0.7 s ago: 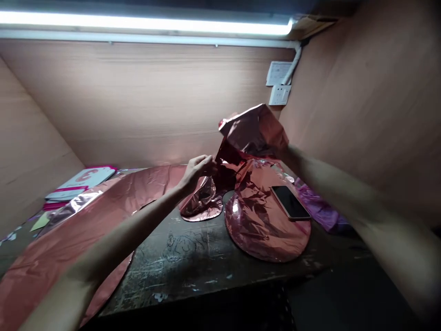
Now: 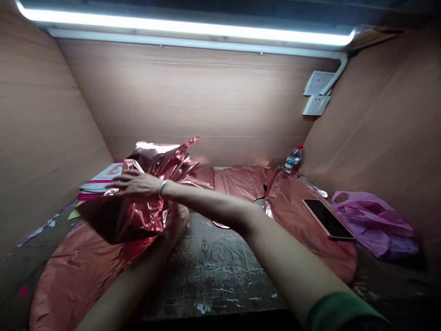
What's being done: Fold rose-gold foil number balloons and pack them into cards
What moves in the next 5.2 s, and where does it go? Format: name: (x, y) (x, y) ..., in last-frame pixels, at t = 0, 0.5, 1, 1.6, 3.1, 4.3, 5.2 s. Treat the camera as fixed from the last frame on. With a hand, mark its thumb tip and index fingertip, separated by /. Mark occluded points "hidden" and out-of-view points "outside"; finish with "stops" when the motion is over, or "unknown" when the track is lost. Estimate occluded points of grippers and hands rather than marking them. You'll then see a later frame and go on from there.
rose-gold foil number balloon: (148, 188) (117, 206) (132, 207) (145, 201) (157, 193) (143, 193) hidden
right hand: (124, 191)/(112, 186) (200, 211)/(196, 185) (217, 189)/(216, 179) (210, 191)/(213, 184) (217, 208)/(215, 210) (160, 155)/(159, 151) unknown

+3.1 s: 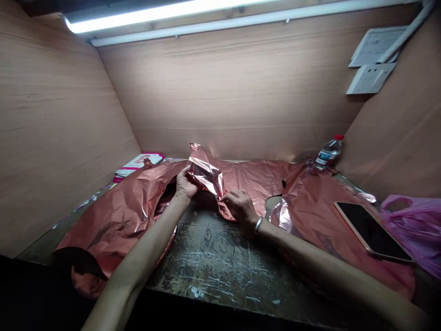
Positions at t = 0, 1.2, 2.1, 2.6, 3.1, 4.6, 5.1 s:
rose-gold foil number balloon: (165, 179) (155, 179) hidden hidden (223, 203) (242, 182) outside
left hand: (192, 164)/(195, 160) (193, 215)/(195, 204) (166, 175)/(173, 175) unknown
right hand: (223, 199)/(222, 201) (171, 144)/(169, 140) unknown

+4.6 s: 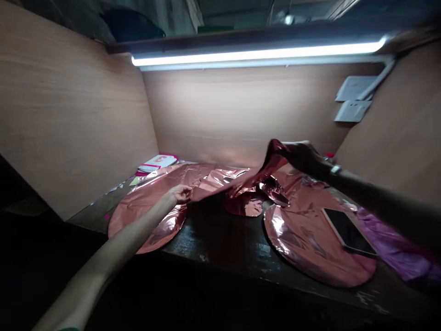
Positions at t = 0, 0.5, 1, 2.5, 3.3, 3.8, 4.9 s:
rose-gold foil number balloon: (245, 177) (256, 67) (219, 208) (217, 210) (220, 209) (220, 207) (218, 203)
right hand: (275, 150)/(279, 157) (394, 24)/(379, 42) (285, 250)/(279, 249) (252, 185)/(252, 179) (269, 169)/(265, 168) (271, 173)/(269, 171) unknown

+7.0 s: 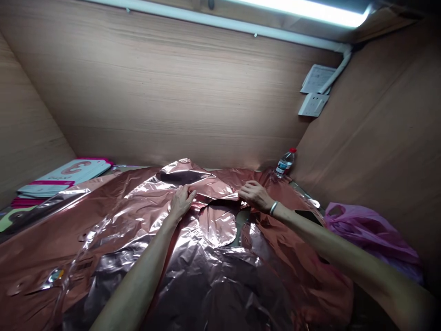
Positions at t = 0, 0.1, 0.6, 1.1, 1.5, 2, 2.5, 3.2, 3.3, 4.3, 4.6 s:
rose-gold foil number balloon: (183, 230) (184, 230) (183, 229) (183, 230) (183, 224) (187, 227) (174, 239) (177, 232) (176, 233) (174, 243) (183, 256)
left hand: (193, 191)/(193, 191) (193, 192)/(192, 190) (193, 192)/(192, 194) (192, 178)/(194, 177) (221, 184)/(224, 185) (216, 175)/(213, 166) (189, 203)/(183, 195) (190, 203)/(183, 194) (191, 203)/(183, 194) (189, 200)/(184, 198) (189, 195)/(182, 191)
right hand: (239, 194)/(239, 198) (241, 199)/(240, 204) (241, 191)/(236, 182) (246, 194)/(241, 192) (247, 192)/(243, 194) (256, 193)/(248, 183) (212, 190)/(209, 180) (180, 171)/(180, 168) (183, 169)/(184, 166) outside/(297, 303) (282, 320)/(284, 274)

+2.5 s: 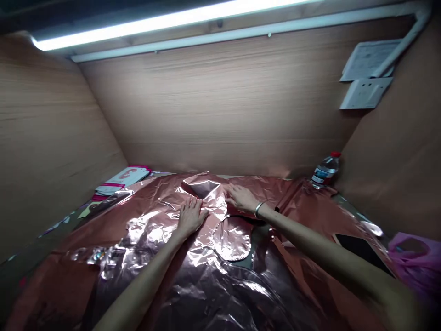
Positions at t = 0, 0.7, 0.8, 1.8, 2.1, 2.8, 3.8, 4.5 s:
rose-gold foil number balloon: (189, 244) (194, 236) (194, 238) (191, 247) (190, 262) (193, 266) (190, 284) (174, 299)
left hand: (206, 210)/(201, 201) (207, 210)/(201, 200) (207, 210)/(202, 201) (205, 208)/(202, 204) (203, 204)/(199, 198) (226, 272)/(228, 242) (231, 310)/(239, 270) (218, 297)/(231, 275)
right hand: (228, 199)/(225, 189) (201, 178)/(202, 175) (204, 177)/(206, 173) outside outside/(301, 315) outside outside outside

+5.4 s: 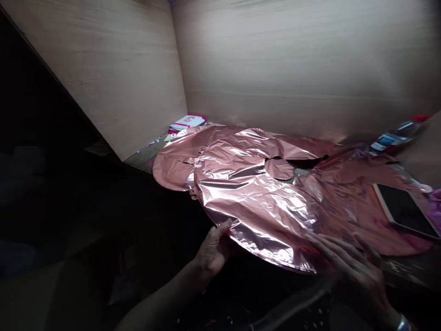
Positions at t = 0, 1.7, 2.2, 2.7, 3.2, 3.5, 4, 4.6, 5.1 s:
rose-gold foil number balloon: (245, 188) (227, 160) (224, 162) (219, 162) (221, 160) (219, 161) (225, 162) (229, 159) (225, 158)
left hand: (231, 219)/(232, 222) (191, 148)/(199, 161) (194, 161)/(188, 166) (190, 163)/(185, 168) (239, 152)/(238, 149) (240, 159)/(239, 150) (239, 158)/(239, 150) (215, 158)/(217, 150) (210, 186)/(214, 168)
right hand: (326, 256)/(313, 236) (254, 144)/(264, 145) (260, 143)/(260, 146) (255, 141)/(256, 144) (255, 141)/(256, 140) (263, 137)/(264, 137) (244, 148)/(246, 143) (251, 148)/(252, 144) (250, 148)/(250, 144)

